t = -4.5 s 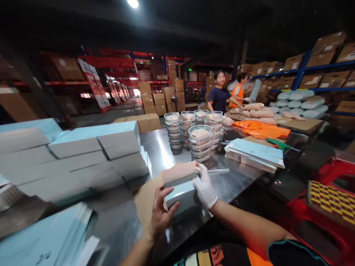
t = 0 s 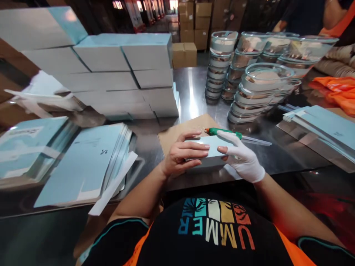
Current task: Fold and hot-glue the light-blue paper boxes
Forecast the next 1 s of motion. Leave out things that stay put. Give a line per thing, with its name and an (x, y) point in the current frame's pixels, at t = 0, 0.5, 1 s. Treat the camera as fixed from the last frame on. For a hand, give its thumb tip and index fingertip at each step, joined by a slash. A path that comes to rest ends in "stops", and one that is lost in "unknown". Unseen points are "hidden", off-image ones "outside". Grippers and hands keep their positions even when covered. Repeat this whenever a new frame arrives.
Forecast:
light-blue paper box: (208, 157) (214, 155) (210, 165)
left hand: (201, 163)/(209, 155) (207, 169)/(220, 157) (205, 166)/(218, 163)
right hand: (221, 158)/(217, 151) (214, 166)/(220, 135) (221, 164)/(220, 155)

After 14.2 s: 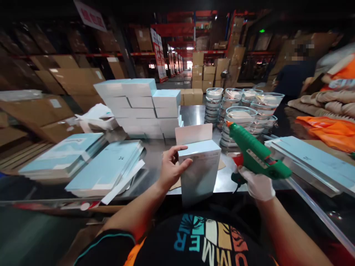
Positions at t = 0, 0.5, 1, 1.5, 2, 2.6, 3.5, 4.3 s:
light-blue paper box: (198, 168) (201, 166) (199, 170) (203, 170) (202, 173) (193, 177) (196, 148) (216, 155)
green hot glue gun: hidden (225, 161) (217, 156) (210, 151) (210, 151) (210, 151) (210, 151) hidden
glass food container with lid: (241, 115) (241, 115) (241, 115) (241, 115) (241, 115) (241, 115) (245, 104) hidden
left hand: (192, 158)/(186, 149) (200, 165)/(195, 154) (187, 154)/(184, 147) (192, 158)/(188, 150) (197, 163)/(199, 158) (192, 170)/(201, 153) (184, 166)/(177, 150) (192, 177)/(185, 156)

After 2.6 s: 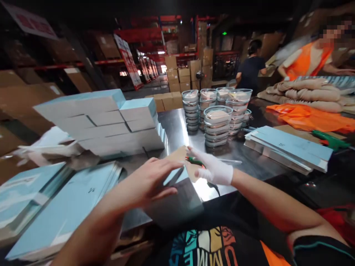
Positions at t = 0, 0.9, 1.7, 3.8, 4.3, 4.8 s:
light-blue paper box: (175, 198) (180, 156) (200, 160) (177, 176) (178, 178) (182, 176)
green hot glue gun: (195, 160) (195, 160) hidden (190, 173) (205, 163) (208, 160)
glass food container with lid: (217, 115) (216, 103) hidden hidden hidden hidden
left hand: (173, 189)/(180, 166) (169, 179)/(159, 163) (178, 191)/(169, 168) (179, 179)/(173, 170) (168, 173)/(165, 167) (173, 177)/(171, 167)
right hand: (192, 169)/(187, 143) (230, 98)/(230, 100) (218, 151)/(220, 145) (195, 180)/(198, 182) (204, 156)/(202, 167) unknown

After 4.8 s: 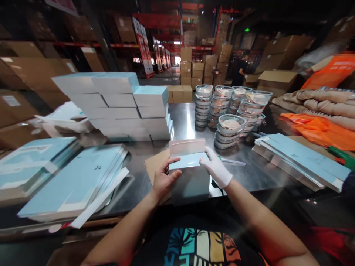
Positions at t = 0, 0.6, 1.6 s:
light-blue paper box: (189, 170) (186, 174) (202, 152)
left hand: (180, 169)/(178, 160) (180, 177)/(181, 168) (187, 168)/(187, 159)

